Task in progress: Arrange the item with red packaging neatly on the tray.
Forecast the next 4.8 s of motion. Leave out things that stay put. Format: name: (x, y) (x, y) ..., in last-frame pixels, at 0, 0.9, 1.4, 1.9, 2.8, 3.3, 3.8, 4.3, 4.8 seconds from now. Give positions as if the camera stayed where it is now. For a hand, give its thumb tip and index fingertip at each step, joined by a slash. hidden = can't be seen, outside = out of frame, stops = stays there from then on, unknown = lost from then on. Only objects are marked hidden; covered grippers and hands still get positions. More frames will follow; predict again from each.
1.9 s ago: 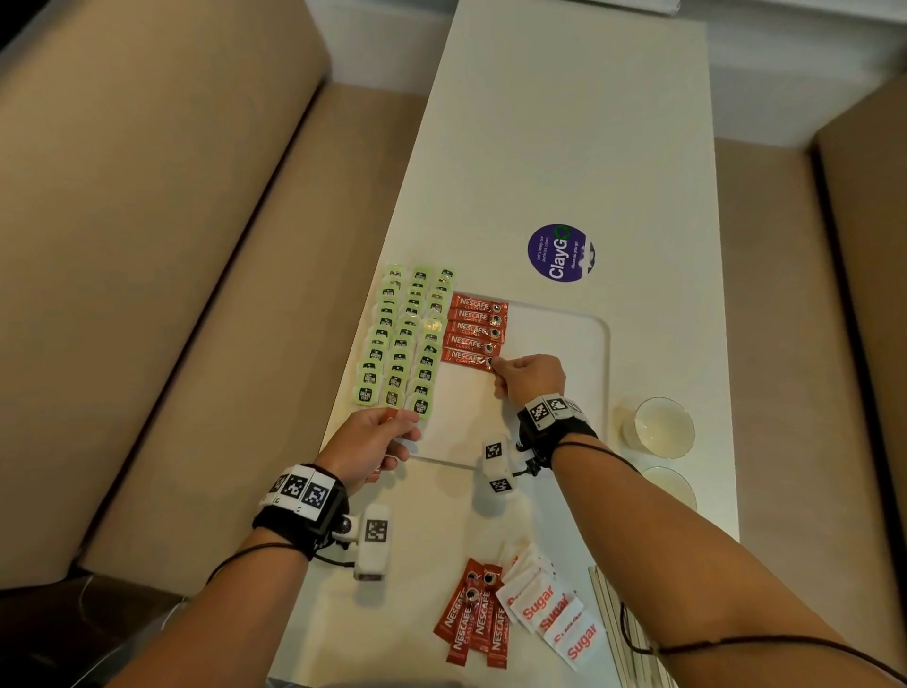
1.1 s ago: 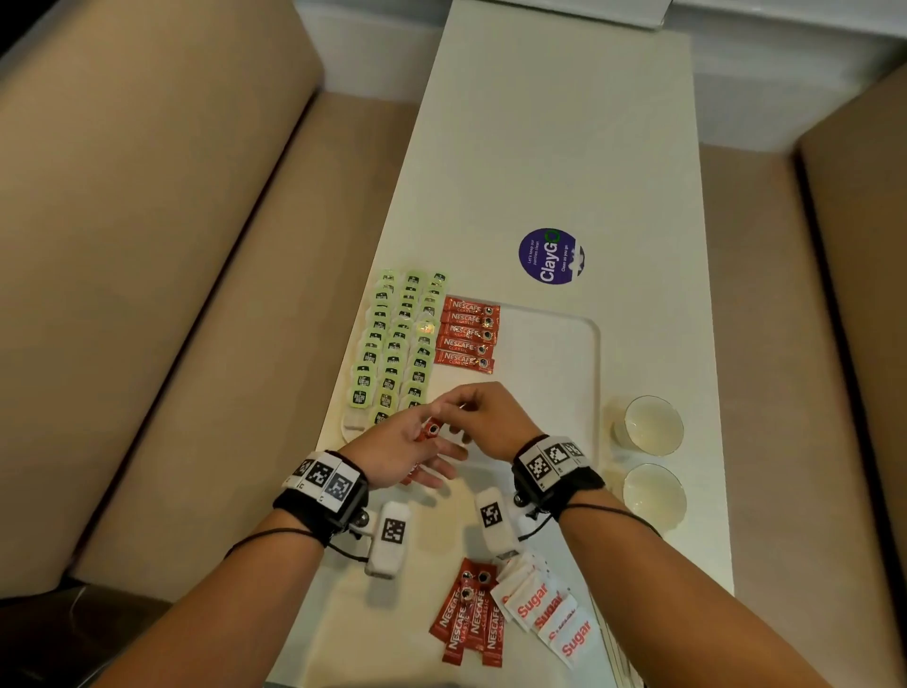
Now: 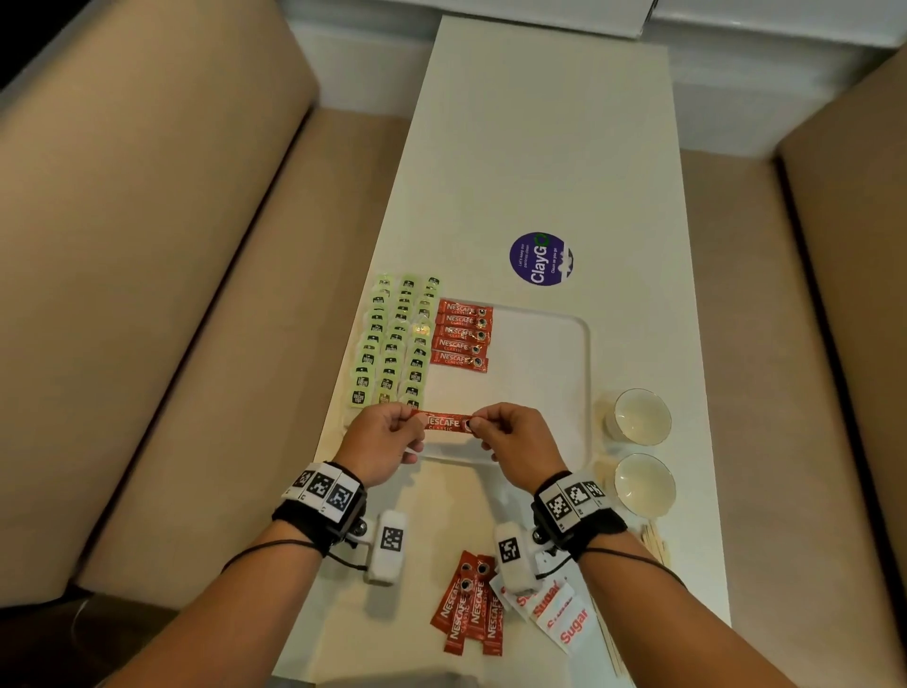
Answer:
red Nescafe stick: (444, 421) (454, 372) (453, 377) (443, 375) (456, 376) stops
red Nescafe stick: (461, 617) (461, 617) (461, 617) (461, 617) (461, 617) (461, 617) (466, 604) (446, 603) (423, 595)
red Nescafe stick: (479, 604) (479, 604) (479, 604) (479, 604) (479, 604) (479, 604) (481, 606) (461, 597) (431, 601)
red Nescafe stick: (493, 623) (493, 623) (493, 623) (493, 623) (493, 623) (493, 623) (456, 592) (430, 566) (402, 550)
red Nescafe stick: (451, 599) (451, 599) (451, 599) (451, 599) (451, 599) (451, 599) (447, 602) (420, 578) (395, 562)
left hand: (421, 417)/(424, 425) (394, 449)/(402, 447) (396, 449)/(406, 450) (395, 450)/(401, 461) (419, 499)/(419, 492) (474, 597)/(450, 561) (465, 584)/(465, 542) (434, 553)/(438, 537) (408, 548)/(406, 540)
right hand: (475, 420)/(472, 426) (478, 372)/(479, 385) (480, 376)/(481, 392) (455, 379)/(449, 380) (460, 478)/(459, 463) (497, 592)/(485, 542) (486, 588)/(493, 556) (473, 579)/(479, 567) (449, 588)/(447, 570)

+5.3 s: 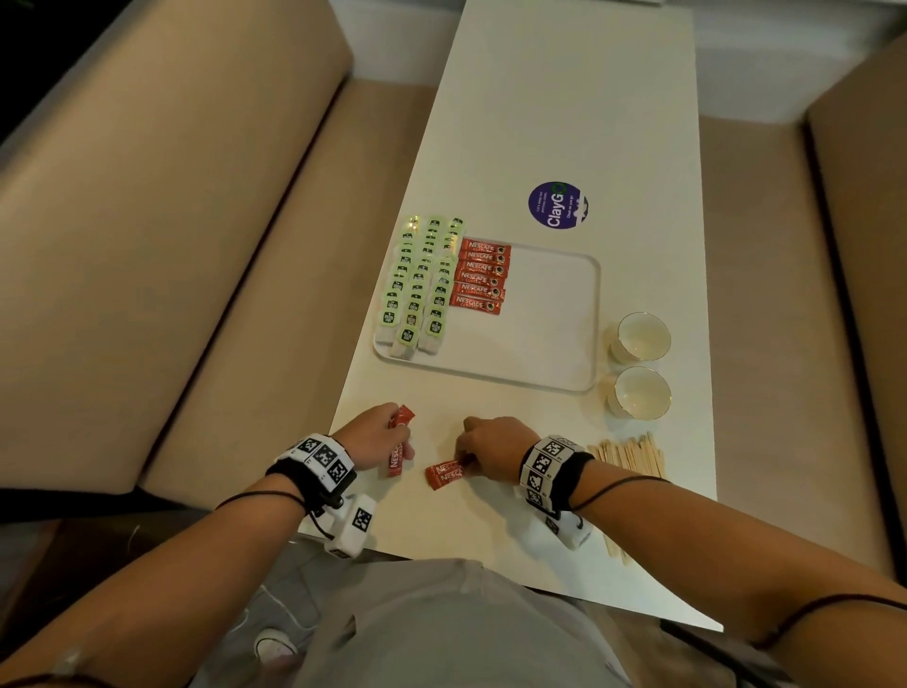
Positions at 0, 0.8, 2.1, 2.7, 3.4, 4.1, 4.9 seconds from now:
red Nescafe stick: (445, 474) (444, 448) (463, 327) (471, 317) (470, 314) (470, 306) (463, 308)
red Nescafe stick: (448, 479) (441, 433) (412, 315) stops
red Nescafe stick: (400, 437) (432, 419) (408, 317) (401, 309) (397, 318) (399, 322) (398, 325)
red Nescafe stick: (397, 447) (429, 423) (406, 317) (400, 311) (395, 320) (397, 325) (396, 329)
left hand: (402, 431)/(403, 434) (455, 405)/(448, 431) (440, 320)/(442, 324) (425, 309)/(430, 319) (417, 324)/(421, 319) (416, 330)/(422, 323) (415, 333)/(421, 327)
right hand: (462, 468)/(462, 457) (460, 425)/(451, 419) (489, 330)/(486, 333) (505, 322)/(501, 327) (497, 317)/(500, 342) (491, 314)/(502, 334) (480, 314)/(474, 304)

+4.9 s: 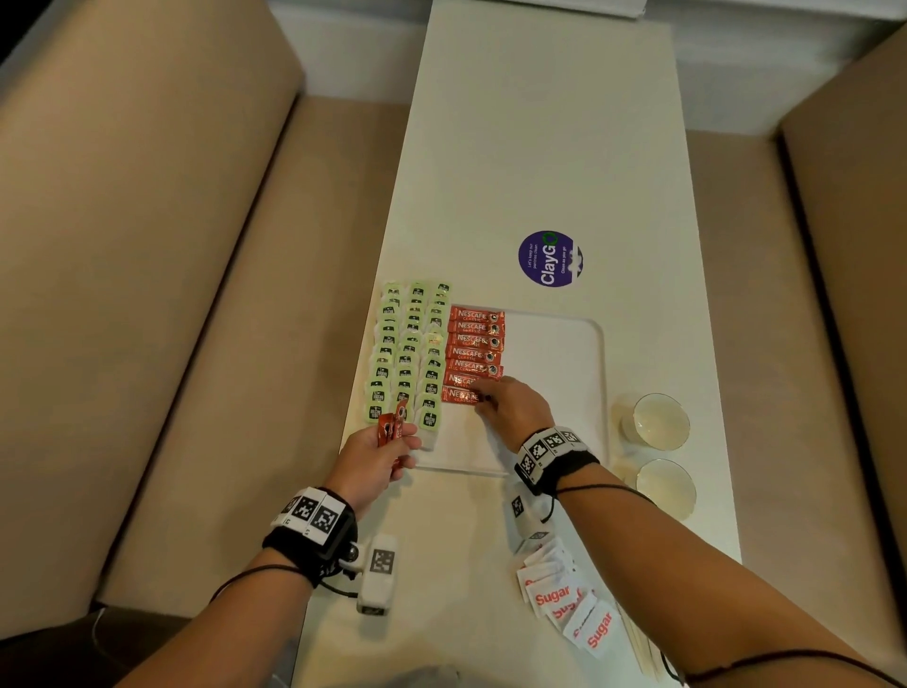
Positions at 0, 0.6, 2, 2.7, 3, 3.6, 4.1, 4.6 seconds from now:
red Nescafe stick: (401, 413) (403, 415) (475, 405) (468, 409) stops
red Nescafe stick: (388, 427) (391, 429) (388, 424) (390, 433) (392, 434) (403, 436) (414, 441) (442, 466)
red Nescafe stick: (385, 428) (389, 430) (384, 425) (386, 434) (388, 435) (399, 437) (400, 442) (417, 459)
left hand: (410, 442)/(416, 432) (411, 444)/(418, 435) (411, 436)/(411, 428) (411, 446)/(411, 439) (412, 445)/(416, 441) (415, 451)/(422, 444) (416, 455)/(427, 448) (441, 474)/(443, 472)
right hand: (479, 400)/(470, 385) (477, 399)/(470, 399) (507, 406)/(499, 410) (494, 407)/(493, 411) (493, 407)/(494, 410) (494, 409)/(493, 412) (497, 406)/(504, 413) (454, 449)/(451, 460)

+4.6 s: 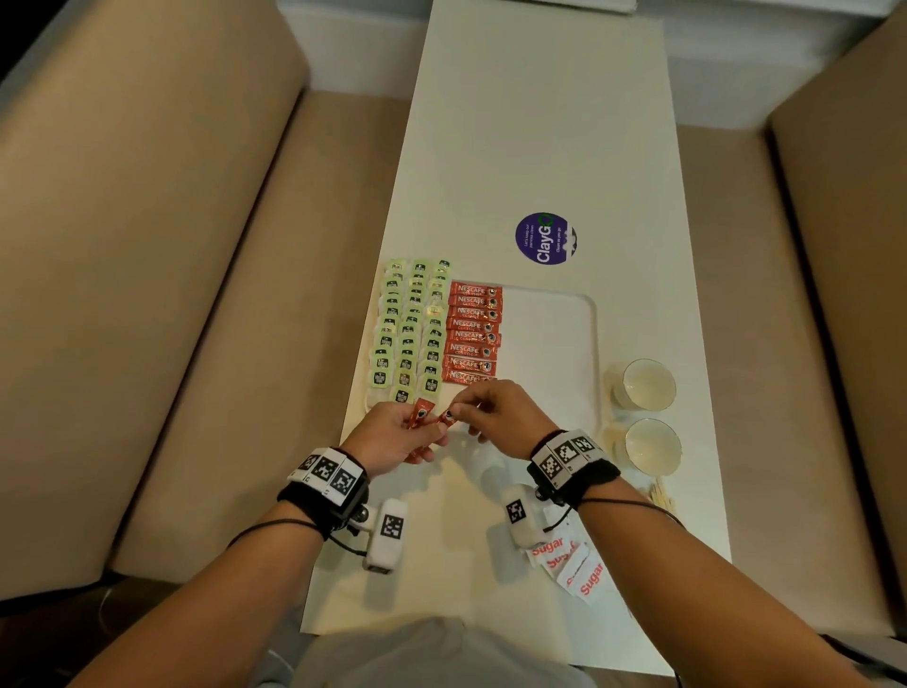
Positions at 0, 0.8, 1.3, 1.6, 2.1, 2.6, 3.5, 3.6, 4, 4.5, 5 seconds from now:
red Nescafe stick: (444, 418) (475, 403) (466, 388) (466, 391) (466, 390) (455, 390) (470, 393) stops
red Nescafe stick: (419, 414) (412, 425) (402, 429) (403, 429) (402, 434) (411, 431) (434, 433) (445, 427) (466, 417) stops
left hand: (443, 427)/(444, 427) (427, 442)/(427, 435) (417, 440)/(419, 441) (417, 434)/(419, 442) (413, 446)/(416, 445) (411, 443)/(422, 439) (410, 433)/(417, 422) (407, 430)/(413, 418) (433, 438)/(444, 411) (431, 450)/(448, 414) (438, 444)/(450, 407)
right hand: (454, 404)/(452, 413) (503, 405)/(501, 418) (492, 395)/(497, 413) (492, 392)/(502, 407) (492, 393)/(507, 410) (464, 386)/(481, 409) (459, 420)/(456, 430) (476, 416)/(472, 426) (492, 411)/(493, 424) (485, 408)/(496, 425) (483, 406)/(478, 394)

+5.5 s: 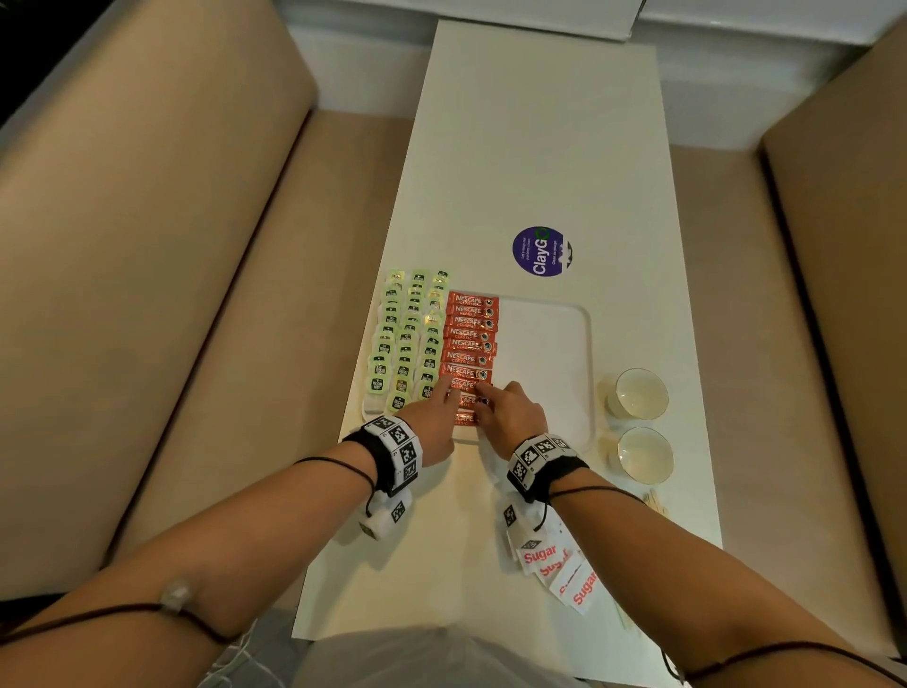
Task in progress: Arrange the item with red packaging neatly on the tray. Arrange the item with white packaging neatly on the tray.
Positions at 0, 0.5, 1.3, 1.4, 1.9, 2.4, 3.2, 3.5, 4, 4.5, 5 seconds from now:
white sugar packet: hidden hidden hidden hidden hidden (525, 512) (535, 521) (528, 505) (515, 460) (515, 425) (508, 375)
white sugar packet: hidden hidden hidden hidden hidden hidden (525, 522) (519, 514) (501, 469) (489, 415) (474, 367)
white sugar packet: hidden hidden hidden hidden hidden hidden hidden hidden (497, 474) (479, 410) (465, 369)
left hand: (444, 435)/(453, 389) (451, 429)/(454, 382) (457, 410)/(457, 360) (457, 409)/(457, 360) (471, 422)/(472, 403) (512, 523)/(511, 482) (526, 534)/(524, 527) (523, 525)/(522, 511) (519, 457)/(526, 458) (506, 427)/(510, 416) (490, 382)/(497, 370)
right hand: (478, 397)/(474, 390) (483, 385)/(478, 378) (478, 372)/(480, 369) (479, 372)/(479, 366) (511, 400)/(510, 384) (539, 545)/(530, 480) (539, 524)/(543, 515) (534, 506)/(524, 488) (530, 429)/(523, 417) (527, 401)/(520, 403) (515, 381)/(514, 396)

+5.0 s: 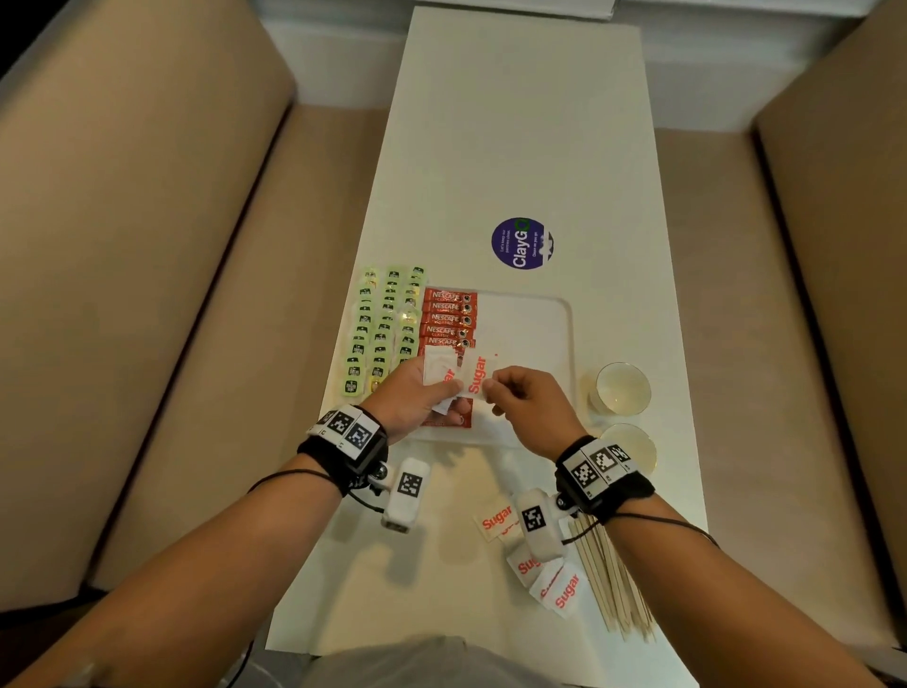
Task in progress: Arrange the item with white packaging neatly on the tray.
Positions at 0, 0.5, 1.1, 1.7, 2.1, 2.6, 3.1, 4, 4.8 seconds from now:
white sugar packet: (478, 374) (499, 309) (491, 310) (488, 309) (487, 297) stops
white sugar packet: (444, 367) (437, 335) (431, 326) (438, 321) (444, 315) (466, 320) (520, 316) (512, 311) (512, 299)
white sugar packet: (435, 369) (425, 330) (416, 325) (419, 321) (421, 320) (431, 326) (434, 326) (437, 329) (467, 322)
left hand: (461, 382)/(468, 369) (438, 341)/(449, 327) (434, 330)/(442, 319) (436, 323)/(441, 320) (442, 317)/(447, 319) (448, 330)/(453, 327) (449, 323)/(453, 323) (440, 334)/(446, 319) (462, 326)/(465, 325)
right hand: (487, 380)/(486, 395) (510, 314)/(510, 335) (503, 318)/(510, 334) (499, 317)/(505, 331) (467, 294)/(468, 330) (477, 322)/(479, 341) (529, 317)/(535, 327) (517, 315)/(530, 326) (479, 320)/(477, 329)

